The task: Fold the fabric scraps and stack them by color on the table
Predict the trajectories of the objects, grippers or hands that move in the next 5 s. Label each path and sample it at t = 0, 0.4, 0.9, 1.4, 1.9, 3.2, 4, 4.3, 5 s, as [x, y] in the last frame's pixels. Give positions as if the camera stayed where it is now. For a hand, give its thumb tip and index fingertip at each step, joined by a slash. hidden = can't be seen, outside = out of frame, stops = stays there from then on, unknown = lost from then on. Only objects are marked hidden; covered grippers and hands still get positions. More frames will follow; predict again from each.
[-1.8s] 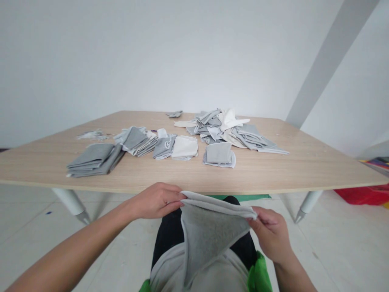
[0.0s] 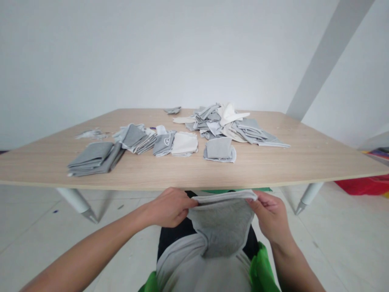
light grey fabric piece with white edging: [222, 221] [222, 220] [225, 223] [221, 217] [218, 207] [223, 148] [219, 141] [218, 134] [220, 128]
left hand: [184, 211]/[193, 212] [185, 217]/[183, 219] [191, 230]/[181, 233] [188, 197]/[184, 196] [188, 185]/[185, 183] [208, 119]/[206, 118] [205, 118]/[206, 118] [206, 110]/[205, 109] [205, 105]/[205, 103]
right hand: [248, 198]/[239, 196] [249, 196]/[241, 192] [252, 200]/[244, 194] [249, 201]/[243, 194] [243, 182]/[234, 178] [245, 111]/[241, 113] [242, 118]/[237, 119] [242, 109]/[238, 110] [244, 105]/[241, 104]

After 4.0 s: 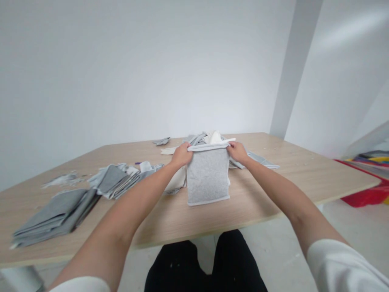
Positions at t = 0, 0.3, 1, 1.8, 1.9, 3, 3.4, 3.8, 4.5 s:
light grey fabric piece with white edging: [208, 174] [207, 165] [208, 159] [208, 176] [209, 177] [212, 182] stops
left hand: [192, 151]/[193, 151] [191, 144]/[191, 142] [191, 139]/[190, 136] [190, 183]/[192, 184] [191, 184]/[192, 185] [205, 188]/[205, 180] [203, 191]/[204, 183] [201, 188]/[199, 180] [203, 182]/[201, 174]
right hand: [228, 147]/[224, 148] [227, 139]/[224, 140] [228, 135]/[225, 134] [227, 187]/[223, 186] [228, 189]/[223, 189] [216, 173]/[218, 163] [216, 173]/[218, 172] [218, 168]/[219, 169] [221, 173]/[223, 172]

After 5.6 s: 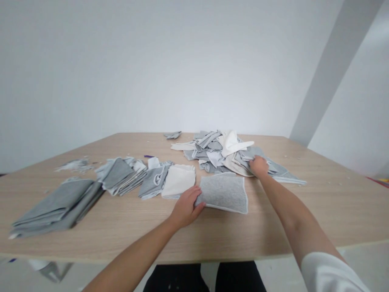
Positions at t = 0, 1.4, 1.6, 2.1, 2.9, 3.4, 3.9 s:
grey fabric piece: [251, 155] [250, 161] [248, 163] [246, 164] [246, 165] [254, 160] [278, 120]
left hand: [203, 204]/[203, 193] [201, 206]/[202, 193] [200, 206]/[202, 193] [199, 207]/[202, 193] [197, 208]/[202, 194] [197, 208]/[201, 194] [195, 212]/[201, 193]
right hand: [252, 161]/[253, 160] [252, 163]/[251, 158] [248, 169]/[249, 158] [248, 173]/[248, 160] [253, 166]/[251, 165] [268, 144]/[265, 142] [306, 89]/[300, 86]

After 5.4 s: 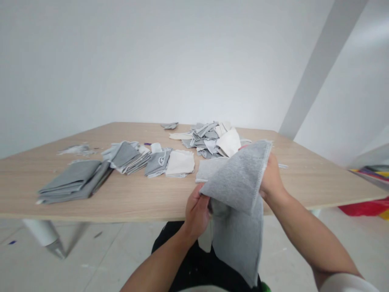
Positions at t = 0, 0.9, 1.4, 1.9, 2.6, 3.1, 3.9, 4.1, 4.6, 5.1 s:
grey fabric piece: [239, 203] [232, 234] [229, 251] [224, 273] [222, 262] [218, 248] [217, 253] [217, 254] [213, 237] [224, 259]

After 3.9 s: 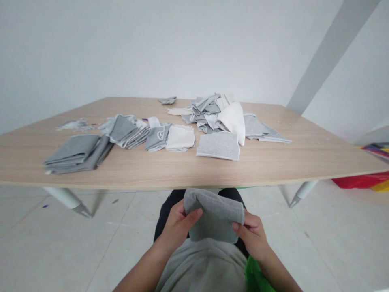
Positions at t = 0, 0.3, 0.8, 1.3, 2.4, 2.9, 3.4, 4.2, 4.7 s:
grey fabric piece: [214, 213] [215, 215] [212, 202] [221, 218] [219, 217] [219, 205] [232, 202] [260, 165] [263, 160]
left hand: [202, 209]/[205, 203] [204, 206]/[207, 205] [199, 199]/[190, 183] [206, 209]/[209, 205] [204, 200]/[205, 193] [212, 195]/[207, 175] [229, 194]/[223, 171] [252, 157]/[250, 148] [256, 144]/[252, 142]
right hand: [232, 225]/[226, 228] [227, 227]/[220, 227] [232, 213]/[226, 211] [227, 233]/[221, 215] [236, 213]/[234, 197] [242, 203]/[245, 187] [248, 202]/[242, 198] [274, 162]/[275, 166] [277, 163]/[279, 169]

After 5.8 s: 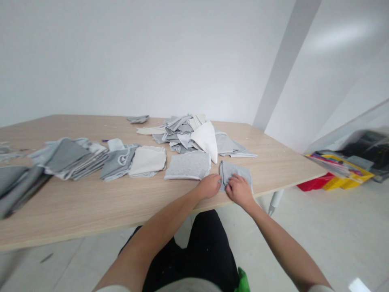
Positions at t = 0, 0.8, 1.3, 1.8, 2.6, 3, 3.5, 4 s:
right hand: [228, 185]/[228, 187] [232, 179]/[232, 176] [233, 169]/[235, 171] unknown

